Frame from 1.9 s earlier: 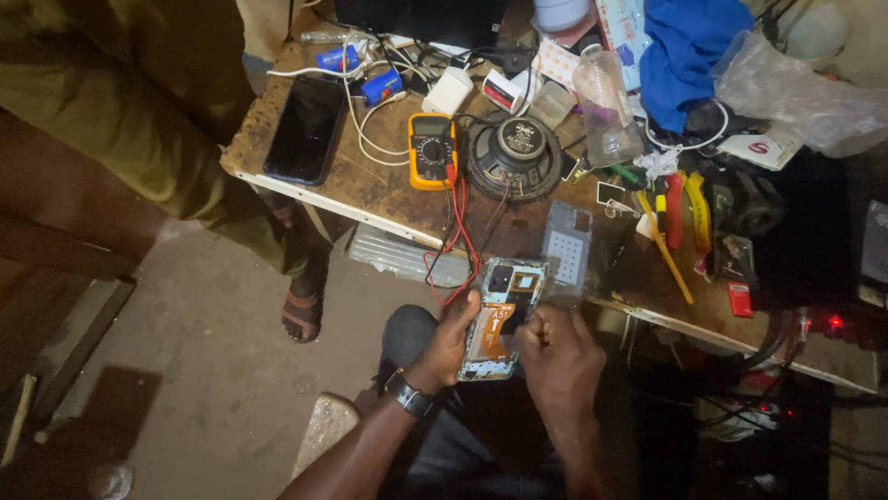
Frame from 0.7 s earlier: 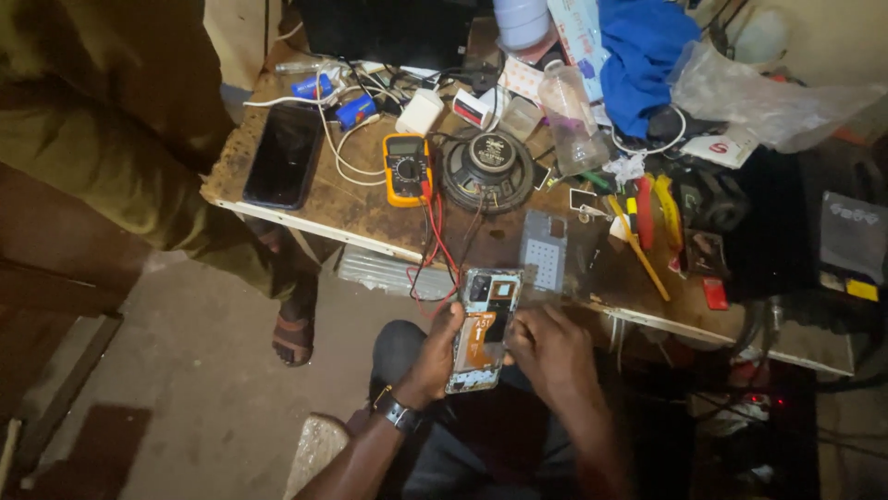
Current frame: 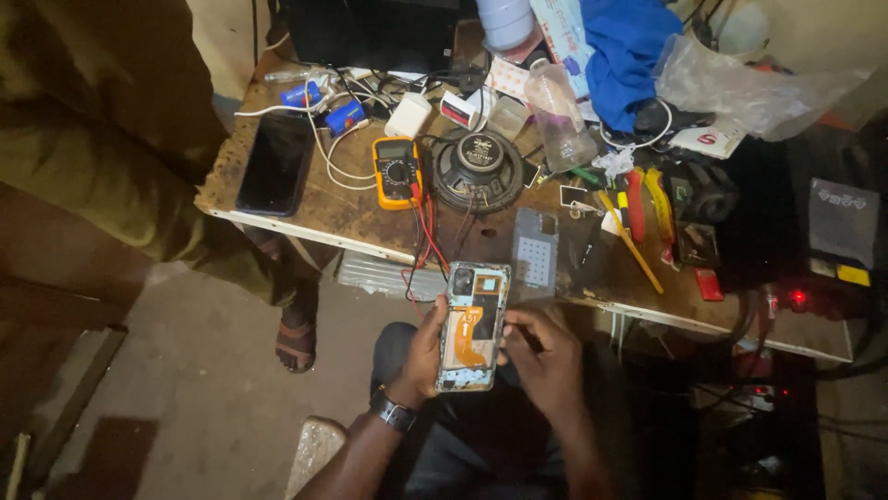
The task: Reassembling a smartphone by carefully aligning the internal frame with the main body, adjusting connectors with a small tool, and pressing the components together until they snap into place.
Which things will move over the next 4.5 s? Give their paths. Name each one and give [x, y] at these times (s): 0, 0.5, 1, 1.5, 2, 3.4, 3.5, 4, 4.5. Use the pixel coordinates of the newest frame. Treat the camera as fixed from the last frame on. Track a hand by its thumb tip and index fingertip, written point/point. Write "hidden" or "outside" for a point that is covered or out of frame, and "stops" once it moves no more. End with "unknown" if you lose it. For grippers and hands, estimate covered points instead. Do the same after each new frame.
left hand: [445, 301]/[487, 297] [455, 312]/[461, 309] [443, 295]/[483, 308] [432, 292]/[497, 302] [433, 294]/[499, 303] [447, 306]/[455, 336] [441, 305]/[486, 297] [442, 309]/[485, 302] [441, 300]/[474, 291]
right hand: [508, 328]/[506, 319] [501, 331]/[510, 334] [553, 320]/[556, 319] [542, 332]/[532, 321] [504, 331]/[500, 330] [513, 349]/[515, 352] [513, 344]/[507, 340] [511, 332]/[501, 332] [510, 330]/[502, 328]

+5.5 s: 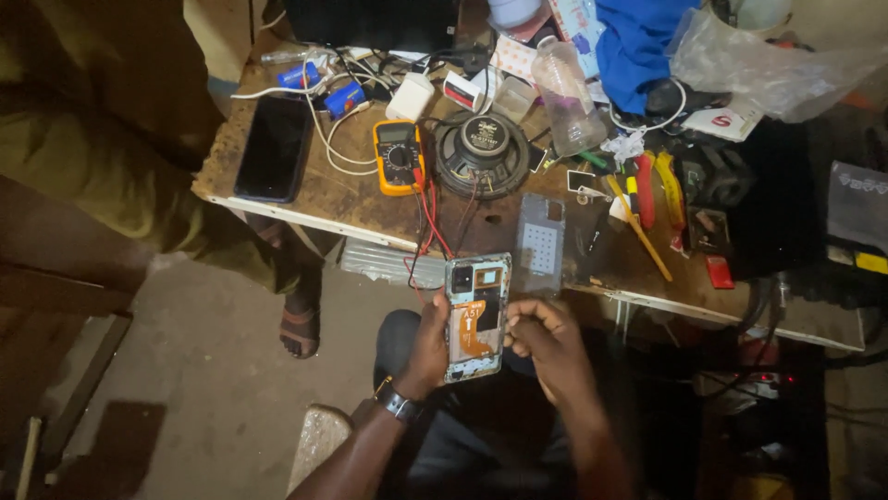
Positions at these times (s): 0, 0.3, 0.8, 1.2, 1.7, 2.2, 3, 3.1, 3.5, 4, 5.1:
left hand: [440, 290]/[478, 290] [442, 283]/[479, 303] [459, 293]/[462, 335] [460, 299]/[477, 331] [450, 300]/[486, 307] [450, 298]/[493, 294] [468, 314]/[478, 331] [465, 312]/[499, 306] [426, 285]/[489, 293] [430, 285]/[498, 296] [436, 288]/[492, 285]
right hand: [514, 325]/[508, 319] [510, 317]/[505, 315] [513, 325]/[512, 323] [516, 326]/[516, 322] [510, 322]/[507, 322] [512, 326]/[512, 321] [516, 335]/[518, 339] [514, 341]/[519, 344] [526, 350]/[517, 350] [514, 332]/[511, 324] [510, 347]/[509, 331]

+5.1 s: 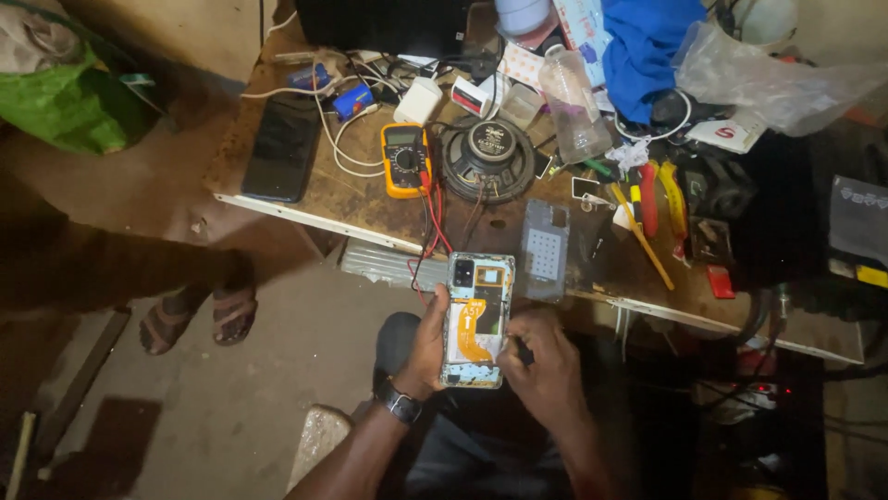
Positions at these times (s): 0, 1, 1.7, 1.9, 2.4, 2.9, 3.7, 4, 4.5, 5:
small thin dark pry tool: hidden [499, 339] [502, 345] [501, 344] [503, 344] [502, 343] hidden hidden [530, 337] [519, 332]
left hand: [440, 289]/[496, 288] [438, 288]/[494, 289] [438, 290]/[494, 290] [436, 289]/[495, 292] [438, 289]/[495, 289] [438, 289]/[493, 287] [439, 293]/[493, 291] [448, 305]/[464, 322] [454, 309]/[477, 320] [475, 319]/[496, 329]

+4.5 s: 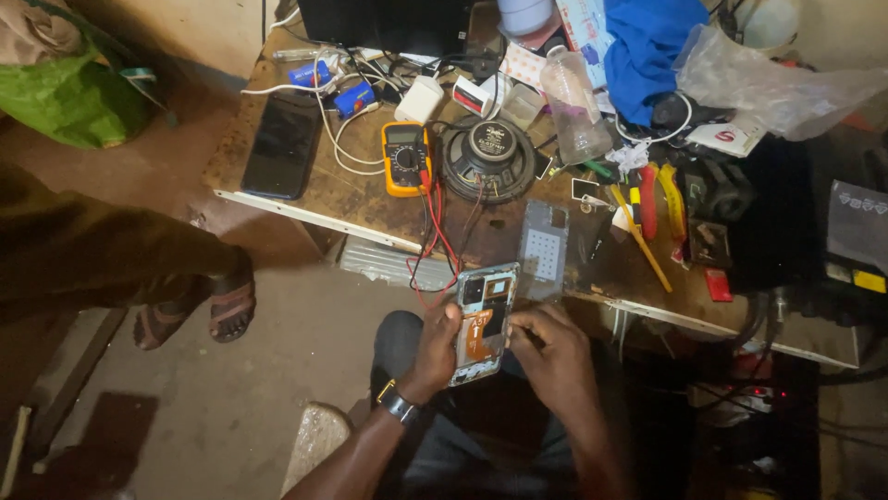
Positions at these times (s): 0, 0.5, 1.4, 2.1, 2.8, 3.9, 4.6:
opened smartphone with orange flex cable: [484, 325] [487, 330] [462, 307] [472, 316] [474, 317] [482, 321] [487, 326]
small thin dark pry tool: [529, 336] [517, 332] [548, 362] hidden hidden [523, 335] [520, 334]
left hand: [453, 307]/[476, 318] [474, 317]/[495, 328] [419, 280]/[488, 292] [439, 292]/[478, 293] [439, 298]/[482, 290] [450, 304]/[462, 320] [467, 317]/[482, 333]
right hand: [512, 332]/[507, 328] [510, 333]/[517, 334] [533, 356]/[530, 345] [503, 327]/[503, 335] [507, 326]/[500, 328] [509, 327]/[504, 327] [512, 340]/[515, 342]

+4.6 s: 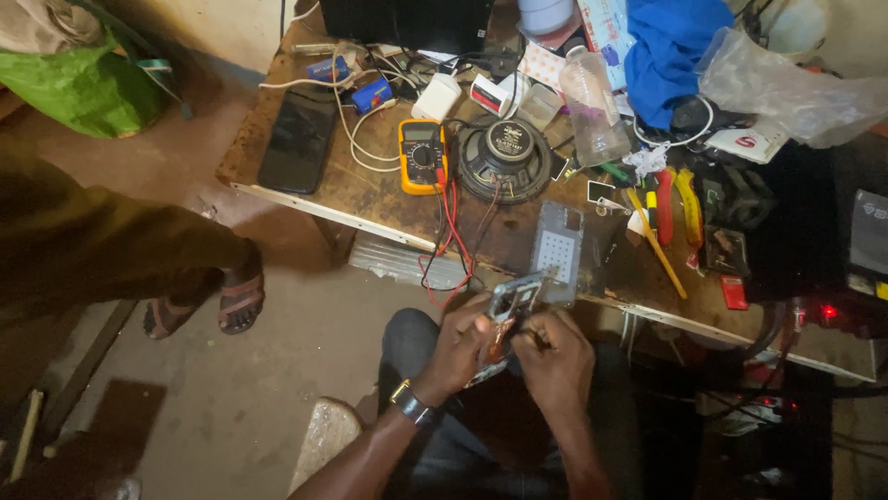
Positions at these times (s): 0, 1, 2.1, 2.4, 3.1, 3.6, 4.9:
left hand: [484, 318]/[497, 334] [454, 290]/[505, 287] [468, 307]/[504, 320] [468, 306]/[488, 324] [470, 303]/[517, 310] [475, 312]/[464, 333] [454, 281]/[524, 299]
right hand: [525, 342]/[528, 344] [524, 330]/[519, 324] [528, 339]/[518, 334] [522, 337]/[517, 335] [523, 338]/[518, 335] [520, 345]/[531, 353] [539, 345]/[525, 339]

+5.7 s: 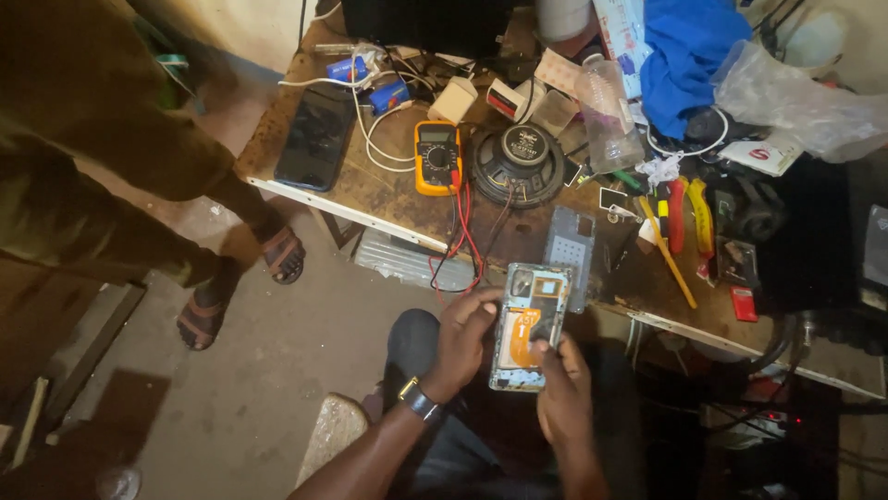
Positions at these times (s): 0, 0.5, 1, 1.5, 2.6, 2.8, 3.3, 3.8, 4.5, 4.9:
left hand: [494, 306]/[511, 295] [498, 315]/[509, 306] [500, 311]/[506, 306] [494, 313]/[496, 320] [508, 314]/[511, 315] [503, 315]/[506, 318] [486, 315]/[486, 324] [502, 312]/[510, 312] [503, 318]/[512, 316] [508, 318]/[512, 313]
right hand: [539, 344]/[535, 335] [546, 351]/[544, 334] [541, 351]/[537, 343] [533, 353]/[530, 341] [543, 352]/[537, 339] [540, 353]/[536, 339] [526, 355]/[521, 346] [541, 351]/[535, 337] [542, 355]/[545, 333] [541, 354]/[547, 330]

